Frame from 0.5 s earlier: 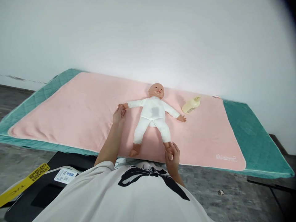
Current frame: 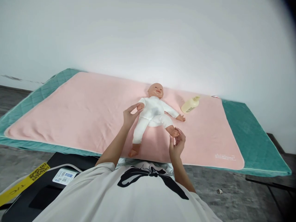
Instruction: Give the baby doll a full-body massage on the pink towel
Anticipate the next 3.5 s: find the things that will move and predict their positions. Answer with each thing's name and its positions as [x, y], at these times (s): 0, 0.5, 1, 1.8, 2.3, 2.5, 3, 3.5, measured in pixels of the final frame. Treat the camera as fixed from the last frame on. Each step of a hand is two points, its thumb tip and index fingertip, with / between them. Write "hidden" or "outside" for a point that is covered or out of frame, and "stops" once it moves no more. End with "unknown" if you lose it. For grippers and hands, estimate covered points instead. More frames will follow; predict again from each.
left hand: [142, 110]/[140, 104] [149, 119]/[152, 114] [147, 117]/[148, 111] [122, 105]/[122, 104] unknown
right hand: [172, 137]/[178, 130] [166, 126]/[171, 119] [167, 128]/[173, 122] [164, 150]/[169, 141] [161, 152]/[165, 142] [162, 153]/[167, 142] [174, 145]/[182, 138] [167, 129]/[173, 121]

